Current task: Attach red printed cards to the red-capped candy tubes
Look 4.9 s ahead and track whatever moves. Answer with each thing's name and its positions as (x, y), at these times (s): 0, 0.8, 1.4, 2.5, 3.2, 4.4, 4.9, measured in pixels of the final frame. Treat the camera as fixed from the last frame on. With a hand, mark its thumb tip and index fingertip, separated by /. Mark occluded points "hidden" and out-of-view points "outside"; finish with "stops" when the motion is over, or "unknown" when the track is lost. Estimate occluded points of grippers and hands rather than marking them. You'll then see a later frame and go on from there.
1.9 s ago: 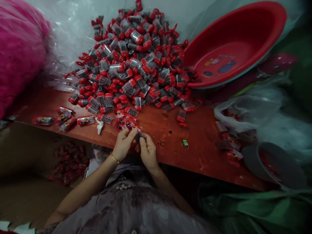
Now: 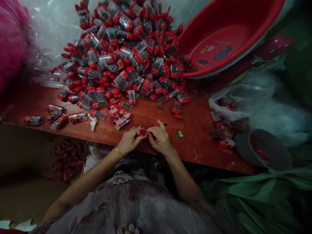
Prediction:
red-capped candy tube: (143, 133) (143, 133) (143, 131) (141, 128) (141, 128) (136, 132) (136, 134)
red printed card: (121, 120) (121, 120) (121, 120) (121, 120) (121, 120) (132, 119) (120, 114)
left hand: (144, 136)/(146, 130) (142, 137)/(142, 130) (140, 138)/(143, 126) (140, 132)/(143, 129) (140, 133)/(142, 127) (131, 118)/(127, 131) (120, 109)/(121, 116)
right hand: (147, 134)/(144, 135) (141, 138)/(141, 133) (137, 135)/(139, 134) (142, 134)/(142, 127) (139, 133)/(141, 132) (137, 136)/(137, 140) (136, 137)/(137, 141)

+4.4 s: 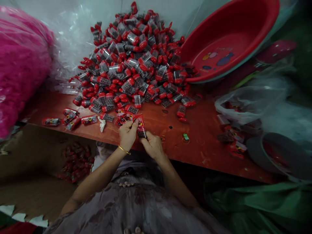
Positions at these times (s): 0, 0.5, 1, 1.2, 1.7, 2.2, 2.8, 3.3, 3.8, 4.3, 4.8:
red-capped candy tube: (142, 133) (142, 134) (143, 137) (145, 135) (156, 126) (159, 126) (158, 126) (160, 131) (152, 142) (148, 143) (150, 144)
red printed card: (138, 122) (128, 116) (145, 121) (147, 122) (144, 128) (143, 137) (135, 133) (139, 129) stops
left hand: (138, 120)/(133, 131) (127, 110)/(128, 118) (147, 116)/(144, 121) (151, 120)/(147, 127) (147, 129)/(143, 134) (144, 136)/(141, 136) (139, 129)/(136, 131) (139, 125)/(136, 129) (143, 126)/(140, 129) (142, 128)/(141, 132) (141, 130)/(141, 132)
right hand: (142, 137)/(143, 141) (142, 138)/(143, 142) (141, 141)/(144, 145) (141, 137)/(142, 142) (157, 124)/(160, 120) (150, 134)/(147, 138) (162, 128)/(150, 122) (158, 135)/(158, 132) (151, 143)/(149, 146) (150, 142)/(149, 149) (150, 142)/(150, 151)

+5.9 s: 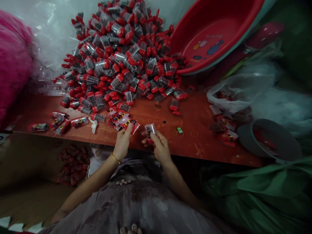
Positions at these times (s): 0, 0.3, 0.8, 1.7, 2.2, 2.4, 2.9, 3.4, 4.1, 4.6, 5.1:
red-capped candy tube: (151, 133) (151, 129) (154, 138) (148, 142) (148, 137) (146, 135) (142, 138) (75, 155) hidden hidden hidden
red printed card: (133, 126) (138, 128) (137, 127) (139, 131) (137, 129) (136, 126) (137, 134) (74, 153) hidden hidden hidden
left hand: (133, 124)/(136, 130) (142, 129)/(142, 129) (136, 125)/(134, 128) (138, 128)/(136, 131) (144, 130)/(140, 130) (143, 129)/(139, 129) (147, 140)/(143, 141) (84, 154)/(85, 157) (112, 124)/(113, 127) (121, 131)/(120, 135) (114, 123)/(109, 117)
right hand: (150, 133)/(145, 133) (143, 129)/(146, 127) (156, 138)/(151, 139) (149, 139)/(148, 147) (151, 132)/(147, 138) (149, 139)/(148, 135) (142, 145)/(141, 136) (129, 124)/(128, 121) (119, 117)/(123, 116) (118, 121)/(122, 117) (120, 118)/(121, 119)

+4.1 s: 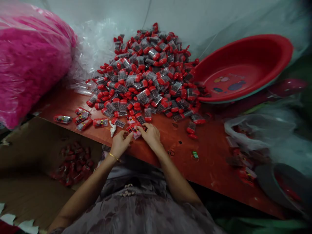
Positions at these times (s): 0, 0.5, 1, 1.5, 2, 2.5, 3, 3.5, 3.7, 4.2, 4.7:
red-capped candy tube: (192, 128) (192, 128) (192, 128) (192, 128) (192, 128) (192, 128) (192, 128) (192, 128) (193, 129) (166, 133) (167, 133)
red printed card: hidden hidden hidden hidden hidden (150, 131) (156, 128) (165, 133) (163, 132) (153, 135) (149, 137)
small red cap: (193, 136) (193, 136) (193, 136) (193, 136) (193, 136) (193, 136) (193, 136) (193, 136) (191, 137) (184, 138) (185, 138)
left hand: (133, 132)/(130, 134) (139, 141)/(136, 144) (136, 131)/(131, 124) (137, 130)/(134, 131) (146, 130)/(143, 125) (138, 126)/(135, 116) (160, 129)/(159, 129) (168, 133)/(162, 131) (164, 133)/(156, 133) (155, 134)/(149, 135) (149, 133)/(145, 136)
right hand: (139, 126)/(141, 126) (137, 130)/(140, 127) (141, 128)/(140, 128) (147, 121)/(143, 125) (149, 121)/(147, 130) (159, 121)/(156, 130) (162, 129)/(156, 134) (183, 126)/(175, 128) (195, 124)/(199, 129) (179, 133)/(181, 130) (176, 133)/(169, 125)

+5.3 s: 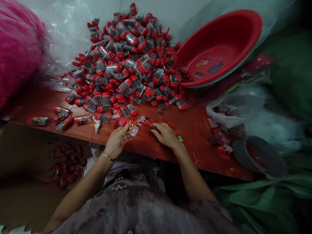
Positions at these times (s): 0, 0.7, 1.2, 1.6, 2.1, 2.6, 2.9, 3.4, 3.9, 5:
red-capped candy tube: (155, 129) (151, 142) (145, 137) (142, 136) (133, 133) (69, 147) hidden hidden hidden hidden
red printed card: (131, 129) (139, 134) (136, 131) (134, 130) (128, 129) (63, 146) hidden hidden hidden hidden
red printed card: (144, 121) (144, 121) (144, 121) (144, 121) (144, 121) (144, 121) (129, 122) (131, 127) (126, 119) (128, 116)
left hand: (130, 124)/(129, 128) (137, 129)/(137, 128) (140, 132)/(138, 131) (138, 130)/(138, 130) (131, 127)/(134, 131) (75, 148)/(80, 146) (82, 149)/(84, 147) (138, 131)/(141, 131) (141, 128)/(139, 131) (129, 121)/(126, 125)
right hand: (152, 130)/(150, 128) (147, 143)/(149, 147) (144, 139)/(142, 143) (140, 137)/(138, 141) (137, 136)/(136, 136) (145, 120)/(149, 115) (146, 122)/(144, 122) (144, 131)/(144, 124) (144, 130)/(143, 133) (138, 111)/(131, 110)

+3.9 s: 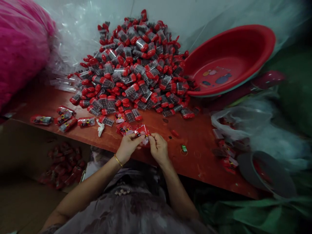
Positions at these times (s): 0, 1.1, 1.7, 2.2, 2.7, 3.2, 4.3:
red printed card: (143, 134) (140, 131) (147, 139) (148, 138) (147, 135) (147, 133) (152, 131)
red-capped candy tube: (137, 115) (140, 118) (160, 149) (157, 146) (152, 144) (151, 146) (151, 147)
left hand: (147, 137)/(144, 138) (134, 128)/(131, 131) (147, 135)/(144, 138) (153, 142)/(148, 142) (152, 141)/(148, 139) (155, 140)/(153, 145) (157, 138)/(154, 142)
right hand: (150, 137)/(147, 141) (143, 117)/(136, 115) (159, 149)/(156, 150) (158, 146)/(153, 147) (155, 143)/(150, 142) (153, 144)/(147, 146) (154, 144)/(147, 144)

